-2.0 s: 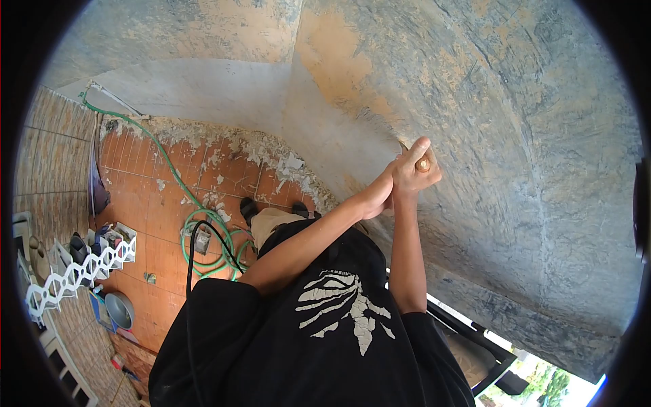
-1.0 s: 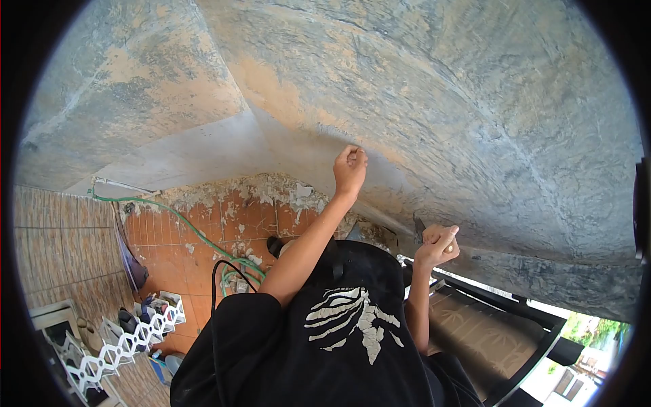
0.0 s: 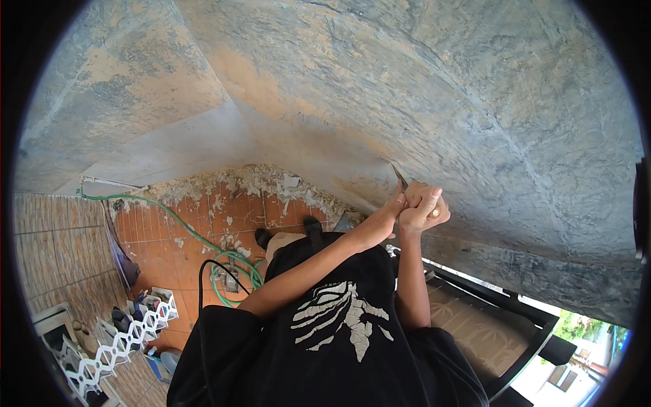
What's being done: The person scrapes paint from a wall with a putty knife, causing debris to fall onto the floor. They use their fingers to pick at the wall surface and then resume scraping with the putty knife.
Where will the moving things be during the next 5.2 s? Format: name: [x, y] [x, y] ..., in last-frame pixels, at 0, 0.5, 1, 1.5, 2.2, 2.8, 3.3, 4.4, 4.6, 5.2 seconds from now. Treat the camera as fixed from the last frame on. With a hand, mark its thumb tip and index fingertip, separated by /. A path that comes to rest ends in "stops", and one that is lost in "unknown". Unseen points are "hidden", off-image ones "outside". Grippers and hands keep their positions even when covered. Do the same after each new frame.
putty knife with wooden handle: [408, 188] [404, 186] [402, 183] [395, 186] [399, 184] [398, 199] [401, 190] [383, 176] [357, 171] [264, 113]
left hand: [402, 194]/[398, 187] [399, 192]/[409, 199] [398, 191]/[407, 193] [388, 195]/[402, 201] [393, 193]/[405, 195] [381, 186]/[383, 183] [393, 197]/[392, 177] [383, 187]/[385, 179] [357, 186]/[357, 176] [203, 242]/[210, 235]
right hand: [439, 187]/[417, 204] [432, 186]/[411, 203] [424, 188]/[405, 201] [410, 191]/[396, 201] [419, 189]/[401, 201] [428, 194]/[408, 210] [438, 200]/[413, 211] [410, 175]/[392, 191] [368, 157]/[364, 184] [254, 97]/[271, 118]

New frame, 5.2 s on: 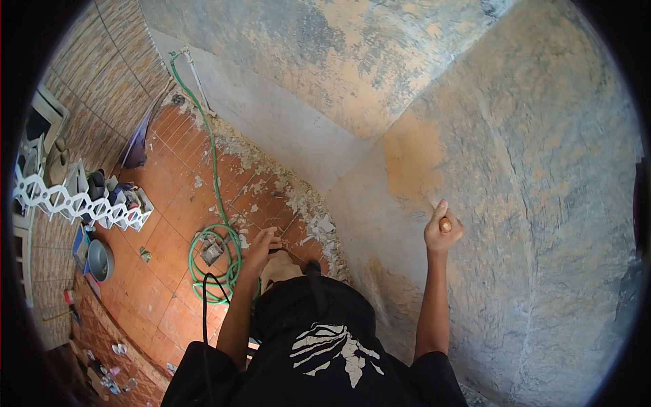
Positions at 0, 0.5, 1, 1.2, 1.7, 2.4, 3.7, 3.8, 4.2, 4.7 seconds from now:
putty knife with wooden handle: [438, 214] [411, 174] [391, 200] [379, 219] [387, 224] [387, 219] [388, 210] [389, 206] [390, 192] [395, 164]
left hand: [271, 230]/[277, 228] [238, 210]/[247, 210] [282, 202]/[285, 203] [367, 177]/[363, 187] [387, 171]/[384, 175] [380, 172]/[378, 174] [358, 182]/[350, 182] [355, 179]/[342, 175] [365, 167]/[358, 181] [396, 163]/[392, 165]
right hand: [444, 200]/[437, 219] [414, 153]/[415, 169] [395, 200]/[399, 203] [384, 218]/[387, 219] [392, 221]/[393, 224] [392, 218]/[394, 220] [395, 206]/[394, 213] [399, 202]/[397, 211] [384, 199]/[389, 193] [392, 173]/[397, 173]

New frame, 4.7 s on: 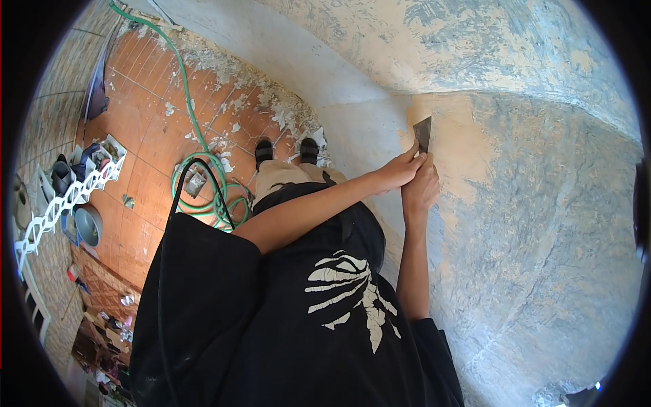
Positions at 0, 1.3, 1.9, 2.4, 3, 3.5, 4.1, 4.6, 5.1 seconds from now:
putty knife with wooden handle: [422, 150] [414, 137] [415, 131] [413, 131] [420, 131] [422, 119] [414, 109] [416, 105] [422, 206]
left hand: [426, 156]/[417, 143] [413, 138]/[409, 132] [411, 133]/[408, 126] [413, 133]/[407, 123] [418, 134]/[410, 122] [420, 120]/[424, 128] [417, 108]/[431, 130] [423, 107]/[433, 125] [411, 96]/[409, 110]
right hand: [416, 161]/[422, 162] [405, 146]/[410, 147] [403, 141]/[409, 141] [400, 140]/[408, 139] [407, 139]/[414, 140] [416, 129]/[421, 133] [411, 125]/[417, 127] [419, 121]/[426, 122] [418, 207]/[418, 211]

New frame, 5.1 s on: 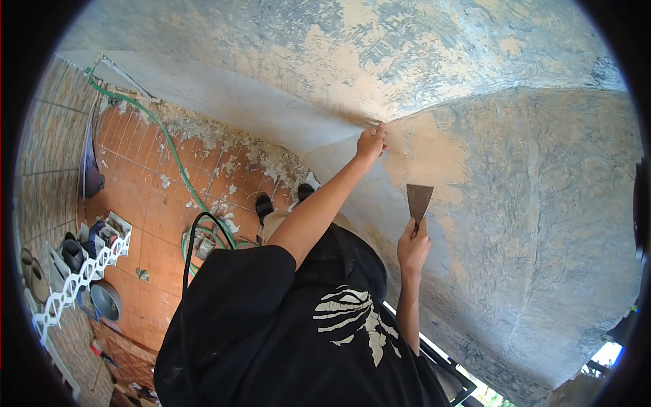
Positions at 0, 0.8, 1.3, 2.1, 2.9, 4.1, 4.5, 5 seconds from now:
putty knife with wooden handle: [417, 219] [407, 243] [403, 248] [408, 249] [404, 248] [405, 160] [397, 147] [388, 139]
left hand: [383, 126]/[385, 138] [354, 151]/[345, 157] [387, 147]/[382, 151] [381, 149]/[380, 157] [325, 155]/[316, 160] [395, 165]/[379, 160] [401, 162]/[392, 147] [389, 152]/[389, 144]
right hand: [414, 221]/[415, 224] [405, 243]/[404, 249] [402, 248]/[400, 255] [407, 248]/[404, 255] [403, 247]/[402, 255] [402, 166]/[404, 171] [385, 167]/[398, 153] [382, 155]/[387, 154]

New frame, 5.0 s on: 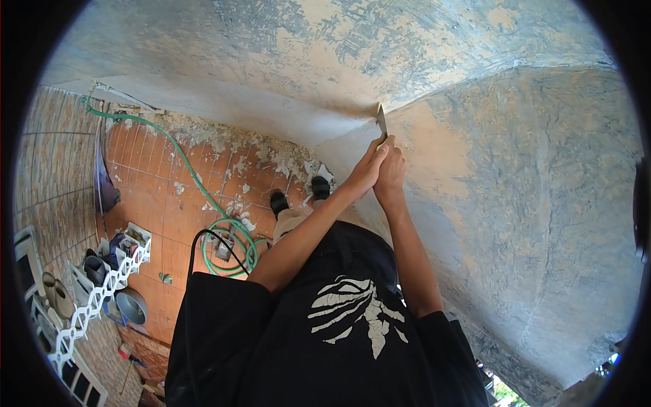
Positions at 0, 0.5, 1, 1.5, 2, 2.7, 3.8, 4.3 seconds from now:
putty knife with wooden handle: [384, 133] [411, 212] [411, 227] [411, 223] [414, 229] [391, 154] [395, 208] [401, 224]
left hand: [386, 148]/[387, 138] [376, 122]/[375, 131] [371, 132]/[371, 138] [373, 127]/[373, 133] [345, 155]/[343, 160] [395, 174]/[382, 155] [365, 141]/[368, 151] [376, 132]/[378, 138]
right hand: [380, 151]/[385, 149] [405, 213]/[406, 221] [408, 228]/[407, 234] [409, 223]/[408, 230] [412, 229]/[411, 236] [390, 165]/[393, 166] [395, 211]/[395, 216] [400, 228]/[401, 231]

